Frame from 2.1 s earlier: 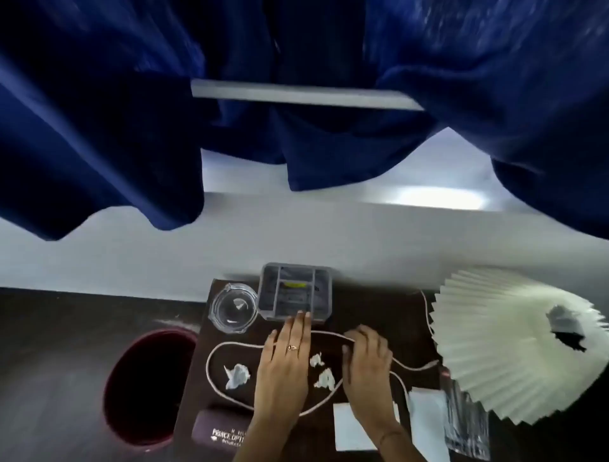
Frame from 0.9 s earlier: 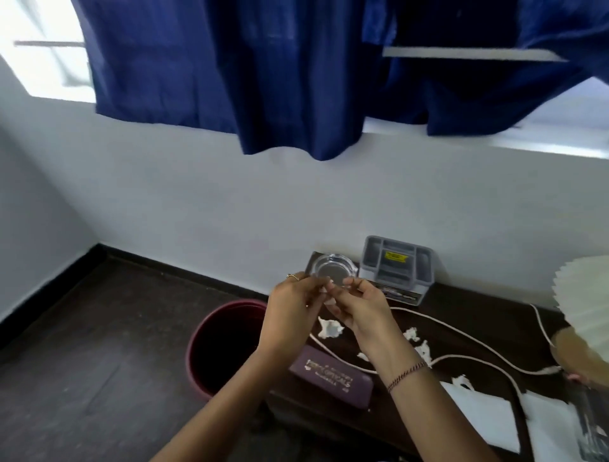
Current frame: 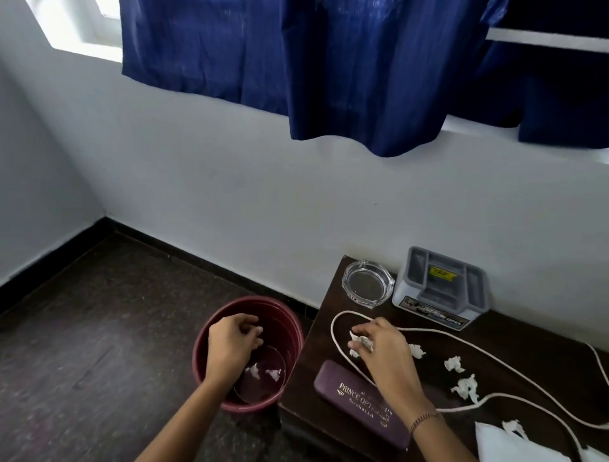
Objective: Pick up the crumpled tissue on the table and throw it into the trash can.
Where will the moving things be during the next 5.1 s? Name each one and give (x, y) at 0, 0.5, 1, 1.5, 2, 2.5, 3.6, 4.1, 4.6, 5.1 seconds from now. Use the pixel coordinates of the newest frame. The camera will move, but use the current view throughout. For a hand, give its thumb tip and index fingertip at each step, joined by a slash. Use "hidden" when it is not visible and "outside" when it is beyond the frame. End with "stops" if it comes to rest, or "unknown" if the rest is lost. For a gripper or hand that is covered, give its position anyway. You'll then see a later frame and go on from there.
crumpled white tissue: (361, 344) (355, 335) (274, 310) hidden hidden hidden hidden hidden hidden hidden
crumpled white tissue: (416, 351) (416, 351) (416, 351) (413, 352) (410, 352) (356, 314) hidden hidden hidden hidden
crumpled white tissue: (406, 384) (406, 384) (406, 384) (406, 384) (406, 384) (406, 384) (406, 384) (404, 385) (395, 372) (323, 333)
left hand: (258, 330)/(257, 319) (308, 311)/(310, 309) (281, 313)/(277, 305) (243, 333)/(232, 330) (291, 321)/(289, 322) (338, 308)/(338, 309) (269, 326)/(266, 320) (298, 333)/(300, 328) (320, 326)/(320, 324) (318, 330)/(316, 324)
right hand: (351, 336)/(351, 321) (361, 329)/(350, 326) (317, 315)/(317, 300) (403, 330)/(390, 323) (425, 352)/(410, 344) (354, 313)/(364, 309) (358, 319)/(352, 311) (397, 373)/(406, 357) (395, 348)/(387, 350) (317, 320)/(330, 317)

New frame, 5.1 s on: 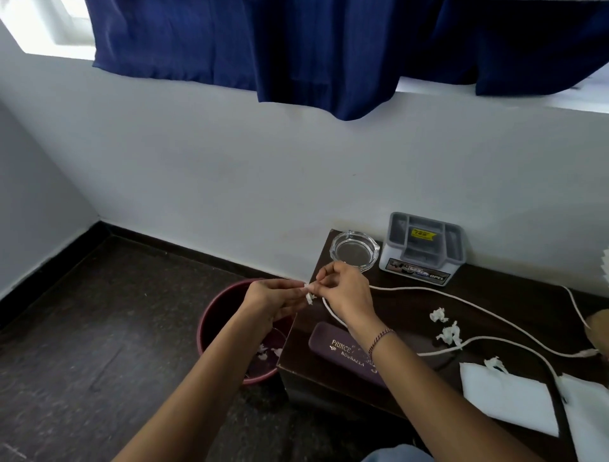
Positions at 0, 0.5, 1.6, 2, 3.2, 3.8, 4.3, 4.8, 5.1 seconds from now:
crumpled white tissue: (310, 294) (250, 302) hidden hidden hidden hidden hidden hidden hidden
crumpled white tissue: (450, 334) (450, 334) (447, 329) (409, 303) (249, 332) hidden hidden hidden hidden
left hand: (307, 293)/(304, 289) (245, 292)/(243, 285) (319, 285)/(324, 282) (332, 289)/(335, 287) (247, 291)/(250, 294) (316, 283)/(322, 288) (380, 295)/(385, 300) (389, 301)/(394, 303) (395, 304)/(401, 304)
right hand: (305, 285)/(316, 280) (305, 281)/(294, 279) (439, 332)/(445, 317) (406, 292)/(414, 289) (316, 278)/(307, 276) (394, 294)/(395, 292) (488, 346)/(490, 335) (497, 346)/(487, 339) (503, 331)/(492, 323)

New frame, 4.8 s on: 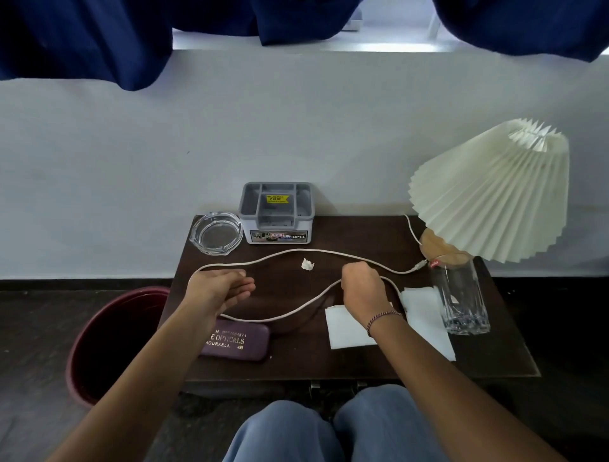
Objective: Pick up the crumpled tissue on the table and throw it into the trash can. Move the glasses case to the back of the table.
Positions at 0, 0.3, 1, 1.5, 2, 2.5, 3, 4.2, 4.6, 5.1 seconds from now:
twisted white tissue scrap: hidden hidden (209, 265) (97, 303) hidden hidden hidden hidden hidden hidden
small crumpled white tissue: (307, 265) (307, 265) (307, 265) (307, 265) (307, 265) (305, 266) (303, 268) (103, 296) (94, 339) hidden
left hand: (245, 274)/(248, 275) (250, 275)/(253, 274) (204, 268)/(202, 267) (103, 304)/(102, 307) (101, 306)/(101, 306) (181, 285)/(183, 279) (216, 282)/(215, 279) (102, 297)/(103, 300) (92, 315)/(96, 313) (157, 306)/(168, 315)
right hand: (351, 283)/(345, 280) (350, 269)/(342, 265) (208, 262)/(206, 254) (177, 261)/(167, 258) (196, 258)/(185, 255) (286, 259)/(276, 251) (312, 268)/(298, 258) (107, 292)/(99, 286) (133, 280)/(123, 283) (234, 288)/(238, 294)

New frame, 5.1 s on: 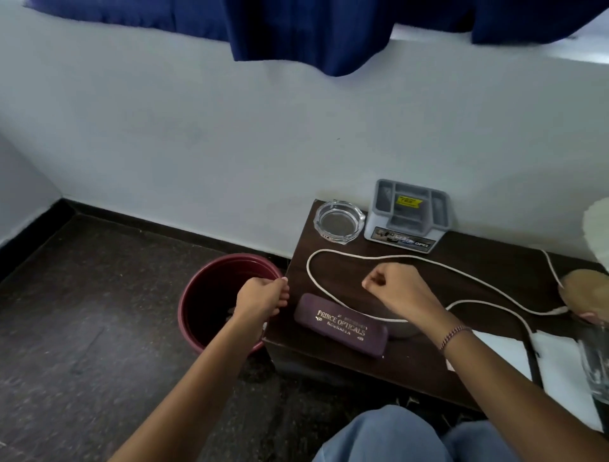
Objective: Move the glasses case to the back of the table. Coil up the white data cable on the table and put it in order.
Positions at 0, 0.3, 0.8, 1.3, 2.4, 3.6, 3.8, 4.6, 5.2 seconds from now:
purple glasses case: (341, 325) (341, 325) (344, 317) (458, 280) (510, 261) (515, 237) stops
white data cable: (409, 256) (409, 256) (409, 256) (409, 256) (409, 256) (409, 256) (416, 256) (472, 258) (435, 250)
left hand: (284, 276)/(292, 288) (287, 288)/(292, 307) (294, 278)/(306, 300) (409, 244)/(427, 267) (493, 293)/(480, 258) (476, 281)/(480, 253) (483, 275)/(486, 256) (484, 253)/(490, 267) (468, 230)/(510, 223)
right hand: (362, 280)/(363, 287) (407, 311)/(398, 321) (412, 327)/(398, 323) (529, 292)/(513, 278) (514, 293)/(528, 263) (508, 297)/(508, 289) (508, 317)/(518, 320) (476, 239)/(489, 220) (408, 276)/(404, 257)

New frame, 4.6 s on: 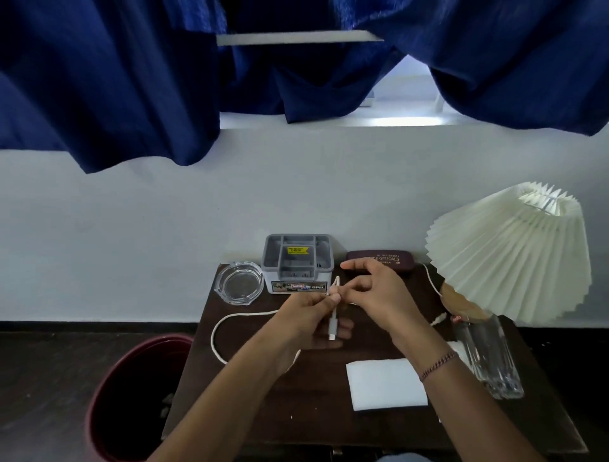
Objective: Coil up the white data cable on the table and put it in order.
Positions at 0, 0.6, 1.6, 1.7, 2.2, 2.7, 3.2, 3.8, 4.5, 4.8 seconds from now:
white data cable: (334, 300) (284, 306) (283, 280) (283, 278) (295, 282) (264, 252) (217, 264) (278, 293) (259, 259) (246, 263)
left hand: (337, 295)/(349, 306) (273, 297)/(285, 290) (267, 291)/(284, 295) (270, 286)/(286, 295) (291, 299)/(319, 296) (247, 223)/(269, 202) (176, 229)/(217, 231) (233, 240)/(311, 293) (186, 210)/(268, 237) (179, 214)/(256, 245)
right hand: (328, 284)/(337, 265) (266, 339)/(258, 321) (266, 288)/(261, 280) (269, 285)/(264, 273) (301, 268)/(311, 265) (257, 312)/(259, 300) (257, 296)/(226, 280) (286, 264)/(286, 255) (261, 307)/(256, 306) (254, 305)/(250, 303)

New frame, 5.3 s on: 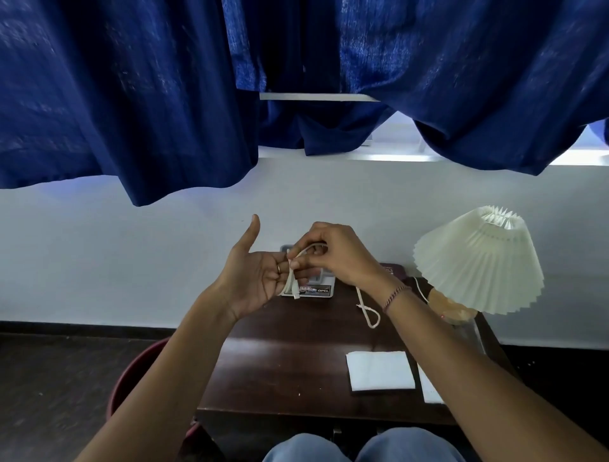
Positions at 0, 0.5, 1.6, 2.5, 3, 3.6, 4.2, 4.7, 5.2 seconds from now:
white data cable: (291, 274) (290, 263) (269, 207) (336, 321) (336, 299) (313, 300) (334, 320) (335, 324) (326, 326)
left hand: (262, 216)/(314, 262) (251, 209)/(318, 249) (210, 175)/(274, 188) (303, 259)/(365, 316) (287, 241)/(358, 281) (268, 255)/(324, 283) (327, 271)/(356, 321) (338, 294)/(347, 320) (322, 296)/(319, 317)
right hand: (287, 263)/(286, 253) (291, 234)/(290, 229) (289, 241)/(278, 236) (344, 271)/(346, 270) (348, 302)/(343, 302) (321, 334)/(316, 337) (338, 309)/(339, 324) (338, 296)/(334, 299) (342, 310)/(330, 304)

